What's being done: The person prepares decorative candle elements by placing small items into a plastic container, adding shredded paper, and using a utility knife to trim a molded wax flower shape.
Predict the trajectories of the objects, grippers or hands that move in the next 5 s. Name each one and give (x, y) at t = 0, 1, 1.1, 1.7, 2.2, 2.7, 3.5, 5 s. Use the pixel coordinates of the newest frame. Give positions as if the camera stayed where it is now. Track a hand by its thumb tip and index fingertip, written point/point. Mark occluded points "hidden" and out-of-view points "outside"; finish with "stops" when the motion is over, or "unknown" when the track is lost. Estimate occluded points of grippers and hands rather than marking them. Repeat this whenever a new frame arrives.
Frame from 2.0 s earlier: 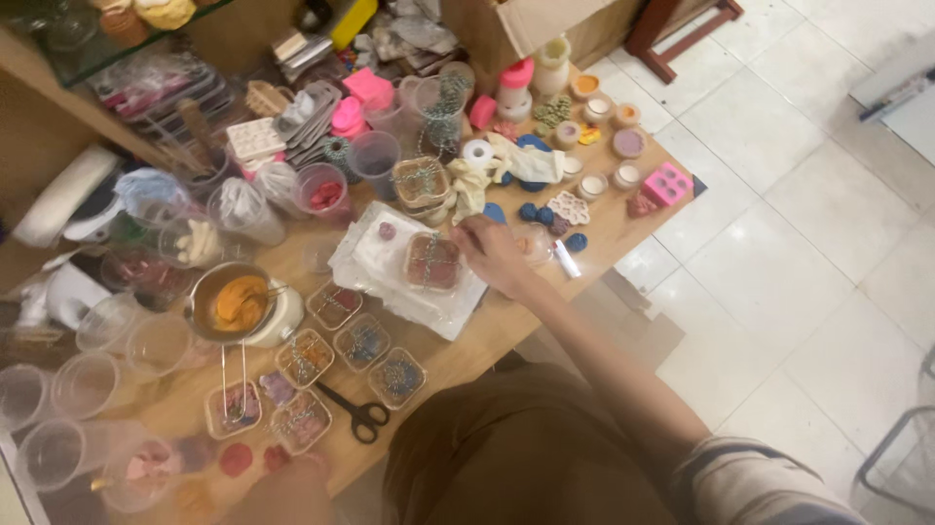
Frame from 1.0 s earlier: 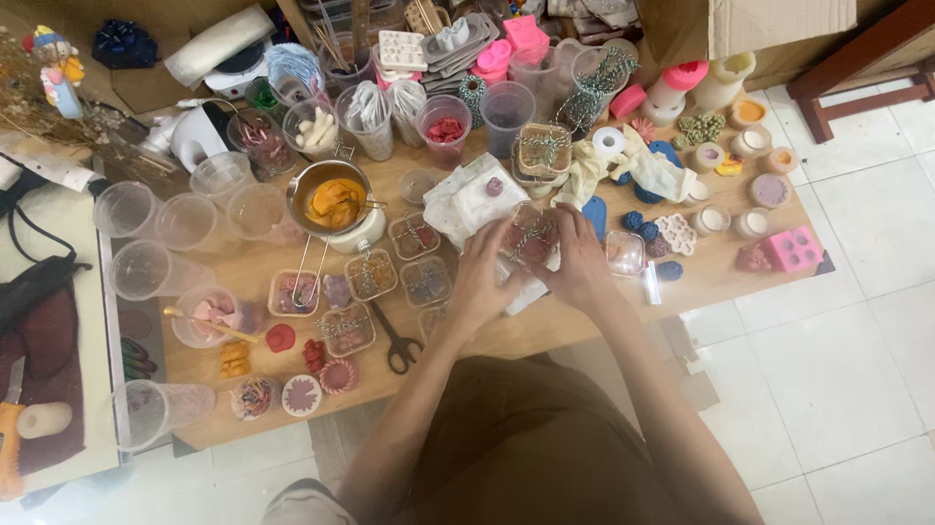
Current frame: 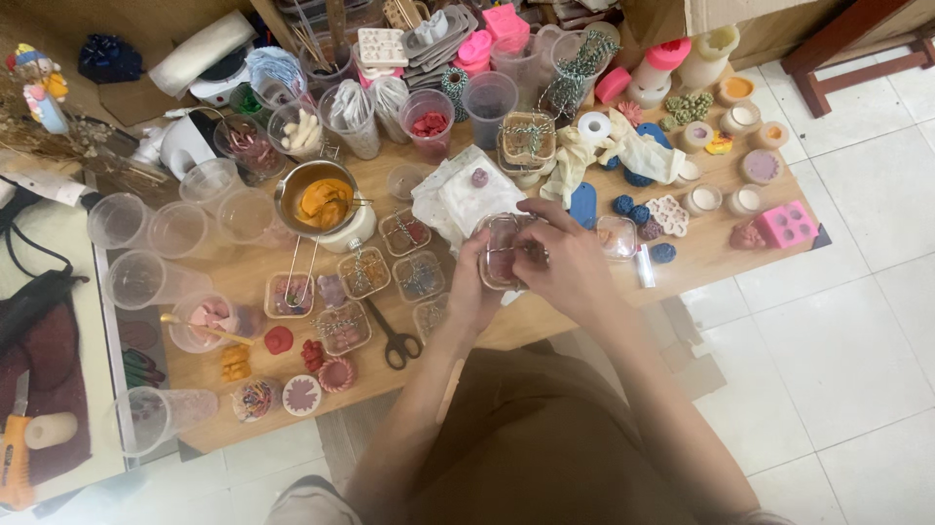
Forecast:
twine-tied container with red wax pieces: (510, 252) (523, 247) (527, 248) (535, 256) (587, 251) (712, 270) (702, 260) (702, 260)
twine-tied container with pale green wax pieces: (527, 139) (527, 139) (527, 139) (527, 139) (527, 139) (527, 139) (527, 139) (360, 289)
left hand: (482, 232)/(511, 224) (490, 228)/(525, 216) (494, 229)/(530, 218) (504, 231)/(533, 226) (511, 233)/(536, 226) (462, 239)/(483, 236) (412, 265)/(425, 256) (352, 307)/(339, 297)
right hand: (522, 260)/(524, 244) (550, 280)/(554, 227) (559, 266)/(563, 239) (555, 262)/(558, 247) (587, 292)/(619, 210) (695, 279)/(746, 262) (547, 193)/(570, 157) (405, 328)/(384, 255)

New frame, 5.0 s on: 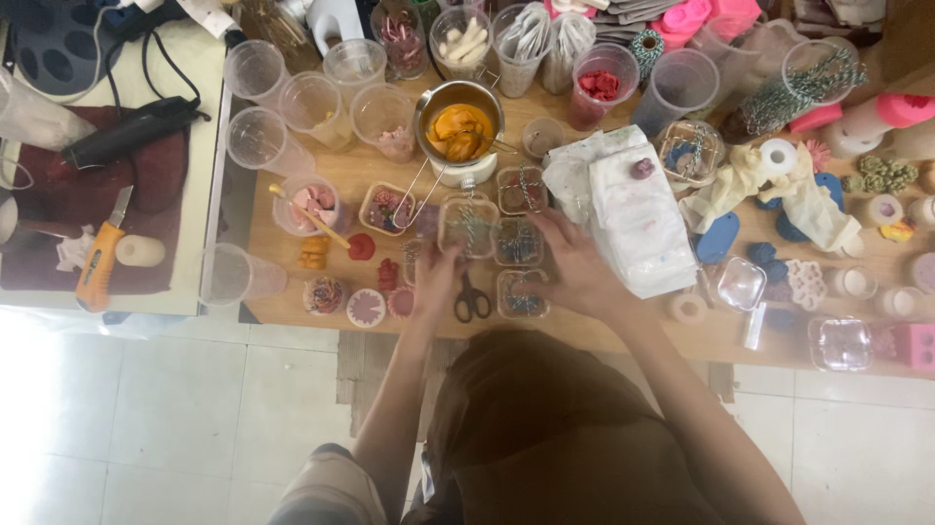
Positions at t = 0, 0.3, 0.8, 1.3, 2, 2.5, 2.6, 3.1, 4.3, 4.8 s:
twine-tied container with pale green wax pieces: (467, 227) (459, 213) stops
tan square tray: hidden hidden hidden outside outside (639, 68) (608, 136) (643, 216) (642, 193) (642, 193)
left hand: (464, 246)/(448, 228) (455, 215)/(431, 212) (493, 246)/(469, 250) outside outside (667, 102)/(658, 99) (633, 168)/(627, 164) (654, 258)/(661, 242) outside outside
right hand: (521, 293)/(532, 212) (546, 284)/(550, 242) (597, 250)/(598, 224) (740, 117)/(742, 94) (776, 84)/(773, 61) (773, 119)/(774, 103) (735, 167)/(740, 144) (706, 265)/(709, 243) outside outside

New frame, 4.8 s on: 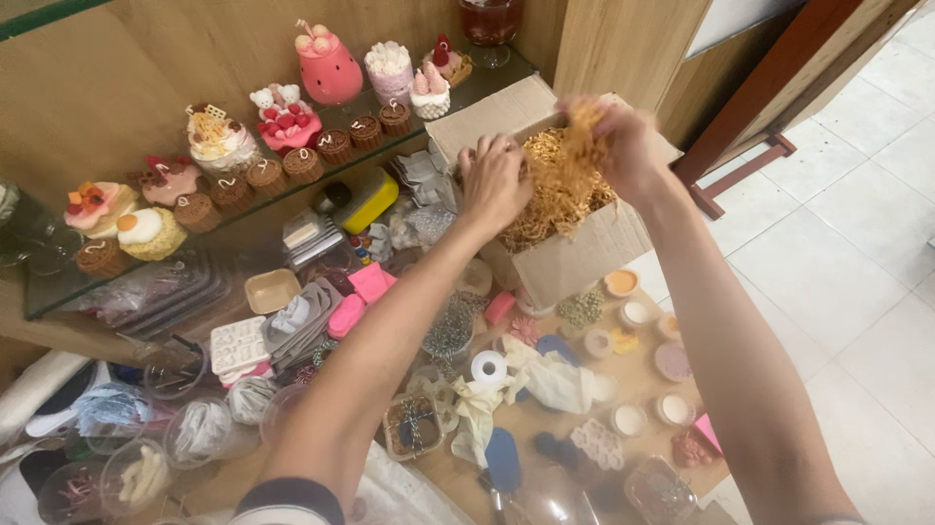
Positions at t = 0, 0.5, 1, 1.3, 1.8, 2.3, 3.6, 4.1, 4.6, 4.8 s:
handful of shredded paper: (581, 134) (585, 136) (592, 140) (636, 129) (642, 149) (429, 344) outside outside outside outside
left hand: (521, 178)/(525, 158) (570, 210)/(555, 159) (532, 180)/(529, 173) (522, 190)/(512, 186) (521, 192)/(500, 138) (400, 299)/(457, 261) outside outside outside outside
right hand: (584, 137)/(560, 113) (601, 108)/(582, 97) (580, 144)/(566, 143) (665, 88)/(630, 111) (646, 112)/(632, 114) (436, 376)/(410, 329) outside/(430, 517) outside outside outside

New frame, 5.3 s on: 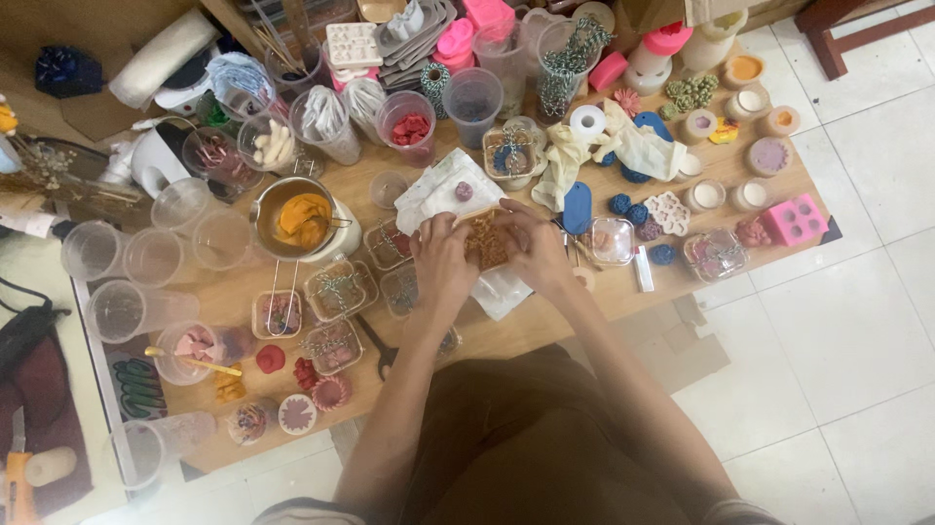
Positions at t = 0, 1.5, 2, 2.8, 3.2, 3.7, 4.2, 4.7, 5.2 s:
tan square tray: (489, 239) (484, 227) (483, 225) stops
handful of shredded paper: (489, 239) (481, 229) (482, 226) (485, 221) stops
round mold with purple wax flower: (770, 156) (770, 156) (770, 156) (747, 150) (706, 89) (385, 285) (151, 430) (230, 401) (279, 373)
left hand: (473, 251)/(471, 233) (499, 221)/(493, 211) (499, 223)/(493, 212) (542, 181)/(540, 168) (523, 164)/(522, 152) (374, 283)/(387, 262) (120, 451)/(149, 404) (226, 400)/(234, 369) outside
right hand: (507, 239)/(498, 223) (627, 241)/(620, 232) (678, 257)/(675, 249) (734, 155)/(781, 135) (670, 134)/(753, 59) (431, 313)/(417, 240) (407, 334)/(405, 326) (296, 406)/(254, 341) (308, 400)/(277, 323)

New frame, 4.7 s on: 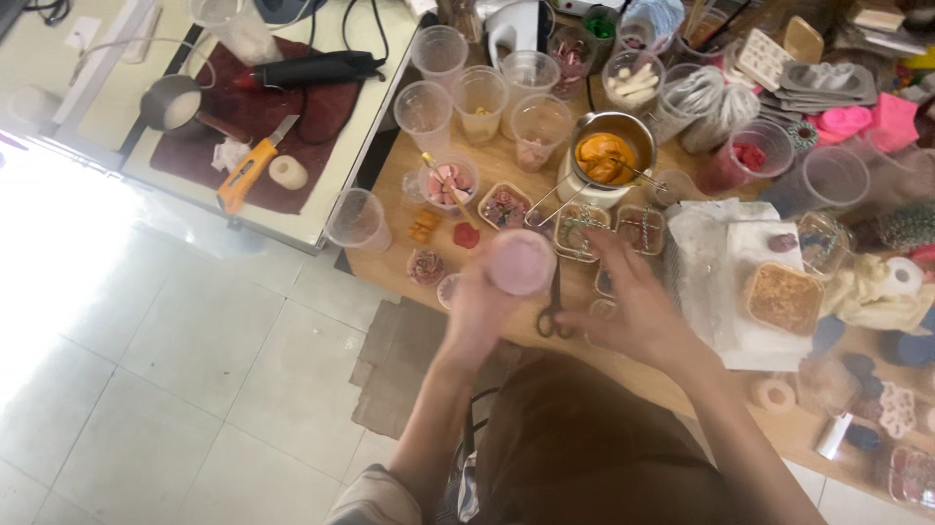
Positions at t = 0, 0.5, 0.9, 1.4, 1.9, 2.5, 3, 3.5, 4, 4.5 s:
round mold with purple wax flower: (520, 262) (563, 275) (582, 288) (598, 287) (679, 321) (660, 394) (541, 295) (535, 281) (473, 257) (296, 211)
orange utility knife: (251, 169) (251, 169) (255, 156) (274, 153) (624, 252) (711, 317) (783, 338) (711, 331) (652, 315) (379, 219)
left hand: (506, 257)/(516, 239) (230, 174)/(215, 164) (251, 192)/(230, 169) (270, 190)/(259, 185) (597, 274)/(631, 284) (622, 333)/(666, 346) (509, 269)/(554, 274) (495, 258)/(544, 256) (436, 248)/(469, 235) (277, 224)/(274, 195)
right hand: (563, 312)/(582, 239) (557, 312)/(578, 236) (575, 325)/(596, 259) (585, 325)/(610, 254) (630, 356)/(674, 273) (713, 326)/(669, 320) (795, 334)/(756, 321) (720, 333)/(688, 322) (668, 310)/(637, 308) (407, 243)/(410, 213)

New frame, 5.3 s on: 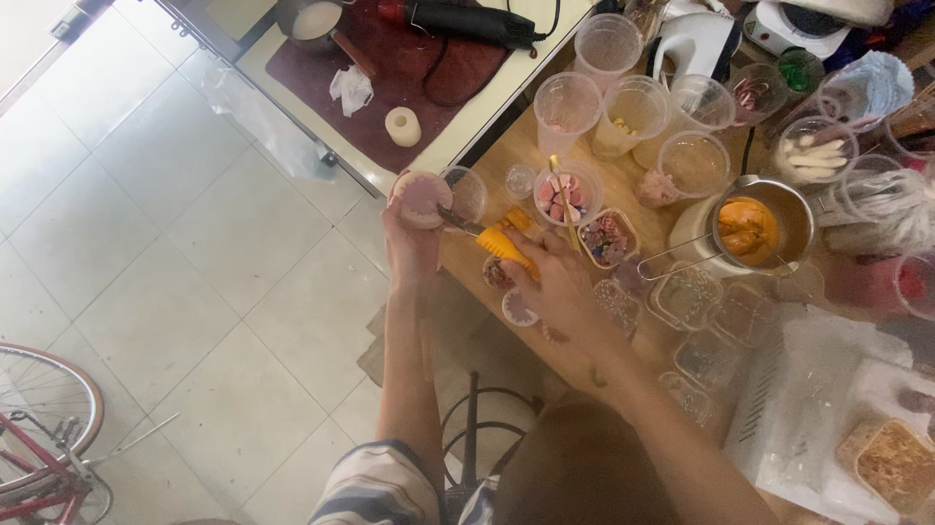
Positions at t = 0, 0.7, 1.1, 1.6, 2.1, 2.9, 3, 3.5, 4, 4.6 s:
round mold with purple wax flower: (422, 198) (426, 199) (426, 199) (427, 201) (428, 205) (421, 201) (422, 201) (436, 205) (598, 300) (722, 417)
orange utility knife: (498, 242) (501, 242) (500, 244) (501, 243) (503, 240) (506, 234) (508, 237) (552, 262) (742, 412) (832, 472)
left hand: (392, 199)/(409, 171) (396, 196)/(416, 171) (395, 197)/(414, 169) (396, 199)/(417, 174) (400, 199)/(422, 176) (392, 200)/(409, 170) (392, 200)/(409, 172) (408, 204)/(427, 174) (585, 293)/(606, 275) (728, 398)/(725, 392)
right hand: (507, 263)/(513, 229) (509, 258)/(514, 225) (508, 261)/(512, 228) (509, 265)/(511, 232) (509, 259)/(516, 229) (517, 246)/(525, 235) (516, 251)/(523, 241) (561, 294)/(573, 255) (722, 435)/(770, 429) (804, 495)/(848, 490)

